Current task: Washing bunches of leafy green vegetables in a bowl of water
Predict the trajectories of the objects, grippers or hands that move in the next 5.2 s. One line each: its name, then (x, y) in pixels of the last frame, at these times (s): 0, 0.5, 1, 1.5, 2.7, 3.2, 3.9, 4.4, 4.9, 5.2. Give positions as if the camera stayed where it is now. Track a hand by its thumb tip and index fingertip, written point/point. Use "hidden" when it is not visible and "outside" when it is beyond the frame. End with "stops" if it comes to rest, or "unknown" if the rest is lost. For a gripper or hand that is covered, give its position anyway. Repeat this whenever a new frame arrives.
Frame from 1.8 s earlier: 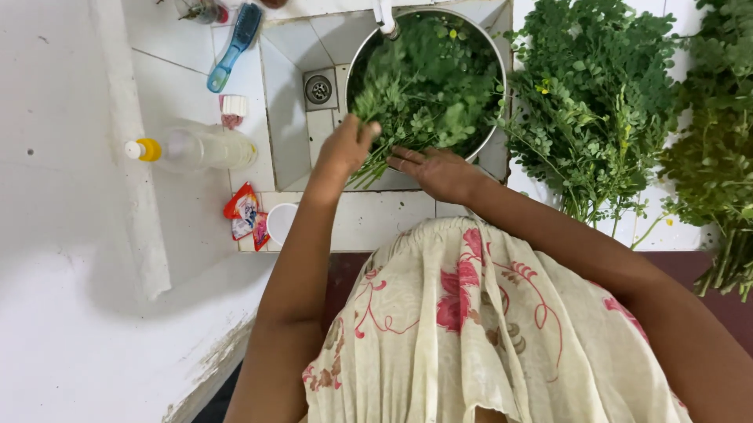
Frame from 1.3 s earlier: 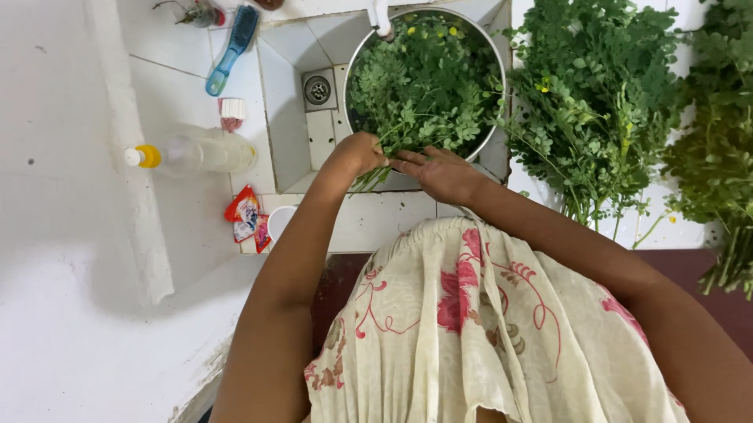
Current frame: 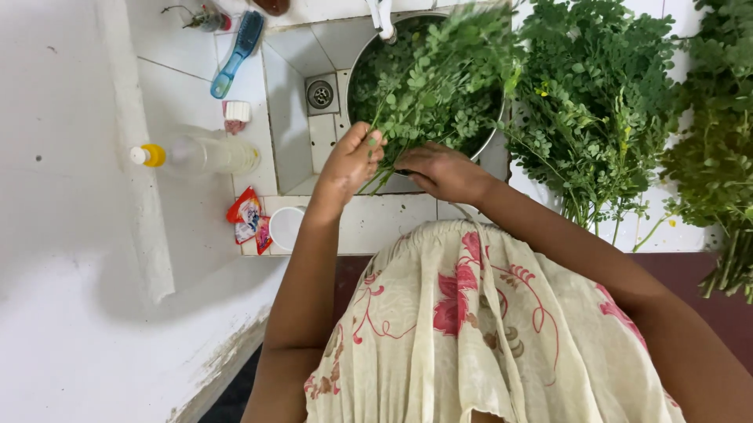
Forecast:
bunch of leafy green sprigs: (433, 80) (434, 94) (426, 106) (432, 117) (436, 119) (430, 120) (430, 115) (438, 121) (425, 104) (420, 109)
left hand: (378, 132)/(386, 140) (384, 142)/(390, 149) (363, 138)/(366, 146) (376, 131)/(378, 142) (384, 142)/(374, 154) (380, 142)/(371, 154) (373, 163)/(378, 157) (406, 180)/(404, 175) (372, 155)/(385, 155) (363, 156)/(372, 156)
right hand: (411, 175)/(395, 164) (440, 133)/(439, 129) (744, 185)/(750, 185) (701, 260)/(717, 293) (638, 83)/(636, 92) (705, 301)/(690, 286) (616, 190)/(613, 184) (413, 176)/(417, 171) (425, 188)/(429, 177) (421, 187)/(426, 177)

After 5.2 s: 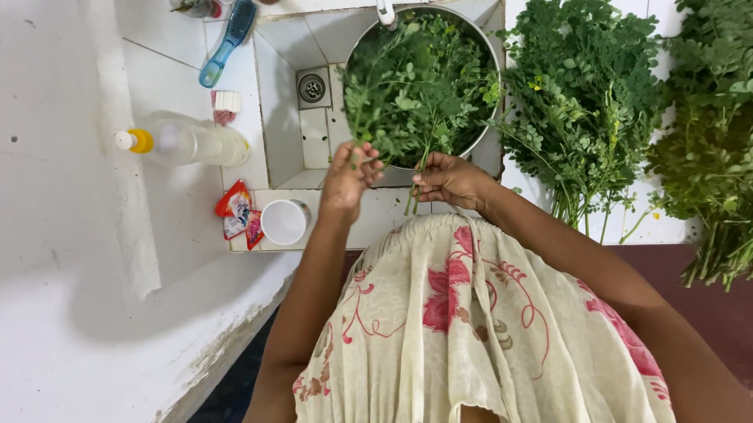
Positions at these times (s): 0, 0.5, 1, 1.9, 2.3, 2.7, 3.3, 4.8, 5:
bunch of leafy green sprigs: (412, 100) (403, 89) (403, 92) (415, 114) (411, 53) (408, 103) (440, 92) (589, 158) (593, 153)
left hand: (354, 147)/(364, 147) (370, 156)/(375, 160) (368, 153)/(375, 135) (385, 133)/(383, 136) (372, 94)/(381, 76) (375, 124)/(378, 128) (394, 113)/(396, 110) (574, 240)/(570, 208) (557, 234)/(560, 217)
right hand: (413, 179)/(417, 169) (409, 179)/(415, 171) (408, 122)/(416, 101) (423, 134)/(431, 131) (441, 60)/(442, 37) (417, 132)/(429, 127) (496, 113)/(493, 106) (587, 212)/(591, 209) (596, 219)/(603, 211)

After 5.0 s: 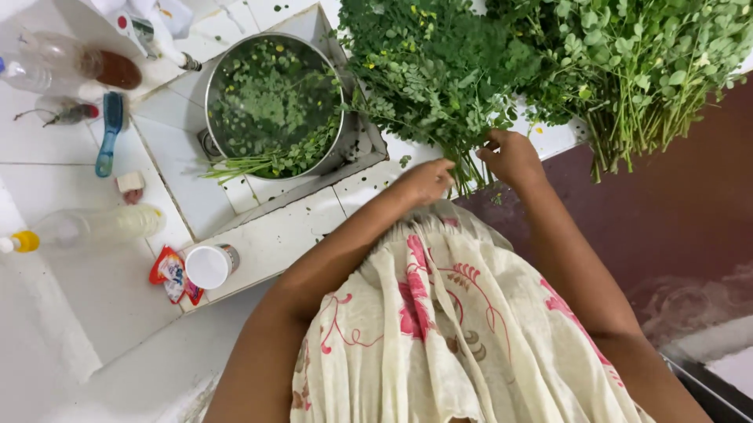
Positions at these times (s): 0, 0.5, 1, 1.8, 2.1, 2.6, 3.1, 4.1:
bunch of leafy green sprigs: (275, 102) (275, 102) (275, 102) (275, 102) (268, 89) (270, 110) (280, 108) (272, 111)
left hand: (449, 182)/(451, 165) (253, 151)/(262, 143) (205, 153)/(224, 137) (220, 175)/(224, 178) (222, 161)/(217, 159) (298, 195)/(290, 174) (253, 156)/(253, 144) (289, 172)/(292, 169)
right hand: (477, 154)/(482, 144) (477, 144)/(491, 154) (324, 98)/(336, 104) (292, 78)/(298, 77) (280, 68)/(287, 87) (302, 142)/(307, 151) (317, 153)/(320, 149) (291, 161)/(297, 168)

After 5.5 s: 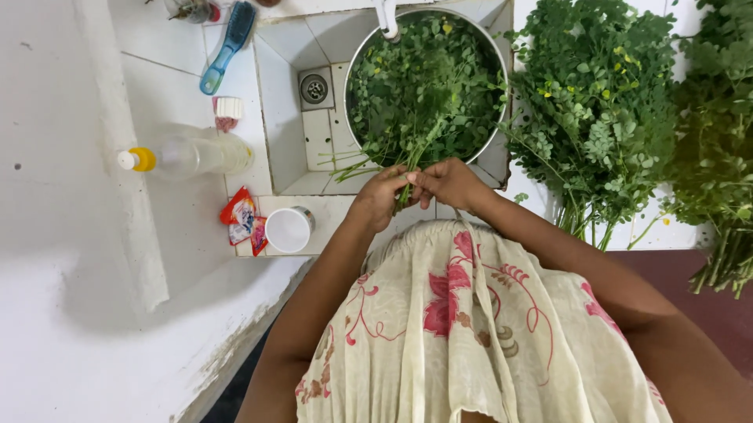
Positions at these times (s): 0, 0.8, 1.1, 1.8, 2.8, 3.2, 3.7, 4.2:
bunch of leafy green sprigs: (426, 108) (411, 104) (414, 109) (430, 93) (412, 126) (397, 113) (373, 143) (409, 133)
left hand: (415, 174)/(415, 173) (375, 126)/(374, 129) (389, 130)/(389, 133) (391, 116)/(399, 104) (371, 124)/(377, 125) (327, 127)/(329, 131) (331, 132)/(333, 129) (338, 169)/(339, 162)
right hand: (410, 176)/(412, 193) (412, 122)/(409, 65) (417, 125)/(423, 98) (464, 101)/(459, 85) (442, 127)/(429, 105) (492, 100)/(483, 89) (490, 120)/(484, 108) (530, 142)/(520, 133)

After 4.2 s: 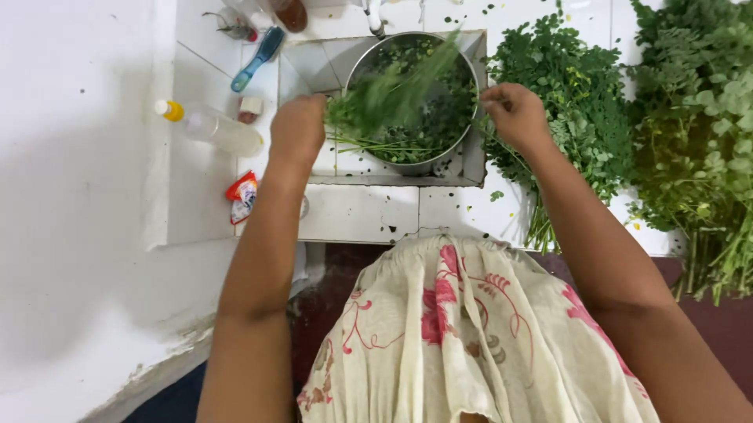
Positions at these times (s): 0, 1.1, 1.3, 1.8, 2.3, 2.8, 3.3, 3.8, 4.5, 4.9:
bunch of leafy green sprigs: (388, 94) (572, 151) (577, 159) (579, 148) (581, 135) (581, 135) (581, 135) hidden hidden hidden
small bunch of leafy green sprigs: (406, 146) (406, 146) (406, 146) (406, 146) (408, 142) (403, 124) (436, 109) (428, 102) (422, 96) (424, 98)
left hand: (326, 115)/(329, 113) (566, 217)/(561, 216) (558, 235)/(549, 216) (523, 223)/(524, 226) (380, 151)/(378, 140) (342, 141)/(346, 139) (393, 155)/(399, 158) (404, 144)/(401, 156) (408, 159)/(401, 167) (402, 161)/(398, 154)
right hand: (491, 110)/(483, 102) (616, 204)/(615, 196) (617, 198)/(618, 191) (560, 174)/(562, 168) (528, 147)/(526, 142) (438, 134)/(433, 127) (407, 152)/(408, 159) (409, 155)/(417, 148) (409, 149)/(422, 141) (413, 152)/(427, 143)

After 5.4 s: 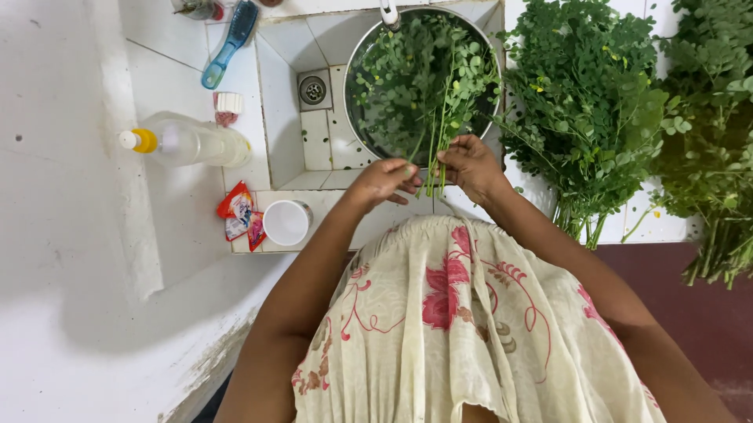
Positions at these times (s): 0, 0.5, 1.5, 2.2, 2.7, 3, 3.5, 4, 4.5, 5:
small bunch of leafy green sprigs: (441, 96) (430, 97) (412, 86) (413, 91) (413, 99) (416, 96) (411, 84) (394, 70) (417, 38) (411, 95)
left hand: (413, 166)/(418, 170) (409, 172)/(414, 176) (395, 139)/(393, 147) (397, 136)/(403, 141) (407, 155)/(409, 148) (420, 159)/(417, 149) (408, 155)/(404, 144) (377, 136)/(374, 124) (400, 136)/(392, 119) (397, 152)/(394, 157)
right hand: (435, 155)/(450, 143) (430, 162)/(445, 148) (440, 142)/(440, 133) (423, 134)/(434, 117) (425, 150)/(437, 131) (424, 145)/(434, 129) (420, 146)/(432, 127) (426, 145)/(438, 130) (416, 99)/(411, 79) (418, 129)/(424, 127)

